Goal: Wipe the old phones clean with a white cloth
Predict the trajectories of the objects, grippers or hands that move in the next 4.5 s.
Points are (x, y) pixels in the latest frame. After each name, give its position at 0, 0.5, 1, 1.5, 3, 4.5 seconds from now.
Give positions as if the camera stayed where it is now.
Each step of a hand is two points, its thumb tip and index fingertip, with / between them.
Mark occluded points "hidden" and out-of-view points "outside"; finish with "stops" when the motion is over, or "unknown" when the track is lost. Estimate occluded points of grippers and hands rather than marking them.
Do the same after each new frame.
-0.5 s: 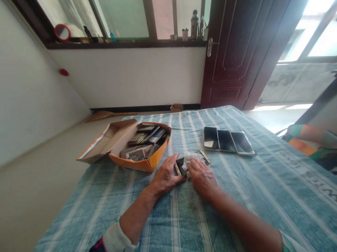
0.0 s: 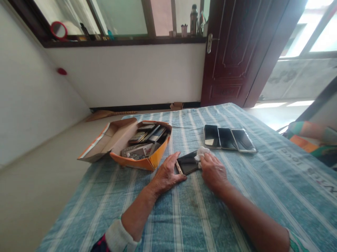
black smartphone with gold trim: (191, 162) (196, 158) (191, 162) (195, 157) (190, 163) (196, 157)
white cloth: (202, 154) (182, 160) (200, 150) (189, 162) (199, 154) (182, 162)
right hand: (204, 163)/(200, 158) (182, 174)/(176, 170) (203, 158)/(199, 157) (189, 173)/(186, 168) (201, 164)/(195, 160) (183, 176)/(178, 174)

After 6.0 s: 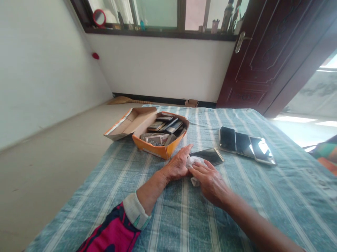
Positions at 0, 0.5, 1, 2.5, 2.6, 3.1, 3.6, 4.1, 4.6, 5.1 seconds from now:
white cloth: (194, 165) (193, 161) (197, 160) (212, 154) (202, 159) (214, 150) (201, 160) (218, 152) (204, 159) (219, 146)
left hand: (193, 170)/(194, 145) (192, 166)/(194, 145) (192, 168)/(193, 144) (195, 170)/(197, 148) (196, 171)/(195, 146) (195, 171)/(198, 149) (197, 172)/(197, 149) (196, 173)/(198, 151) (198, 167)/(194, 159) (198, 165)/(194, 161)
right hand: (200, 177)/(187, 172) (195, 172)/(185, 166) (200, 173)/(191, 166) (223, 161)/(213, 153) (212, 164)/(202, 158) (219, 158)/(209, 153) (207, 169)/(198, 166) (224, 162)/(214, 156) (212, 169)/(202, 162) (225, 157)/(215, 149)

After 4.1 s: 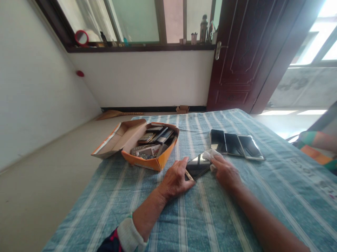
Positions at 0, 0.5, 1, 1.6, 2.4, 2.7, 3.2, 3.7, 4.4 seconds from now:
black smartphone with gold trim: (199, 167) (199, 161) (197, 162) (199, 159) (200, 166) (200, 166) (199, 164) (207, 158) (244, 144)
white cloth: (211, 156) (196, 166) (210, 150) (213, 150) (215, 153) (218, 158) (218, 170) (217, 169) (218, 178)
left hand: (191, 181)/(190, 158) (192, 175)/(188, 167) (191, 173)/(188, 170) (190, 170)/(187, 170) (191, 181)/(191, 166) (191, 181)/(190, 163) (191, 179)/(191, 160) (200, 170)/(193, 161) (248, 151)/(234, 144)
right hand: (217, 166)/(208, 161) (206, 175)/(195, 170) (217, 161)/(207, 154) (221, 161)/(212, 151) (223, 161)/(214, 155) (226, 169)/(217, 161) (229, 184)/(217, 175) (227, 182)/(216, 175) (227, 186)/(215, 179)

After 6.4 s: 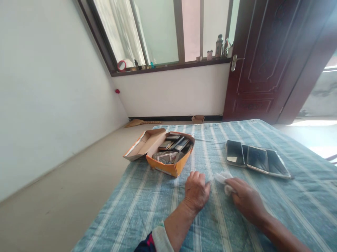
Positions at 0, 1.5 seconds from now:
white cloth: (225, 180) (214, 178)
right hand: (234, 189)/(222, 183) (225, 184)/(213, 178)

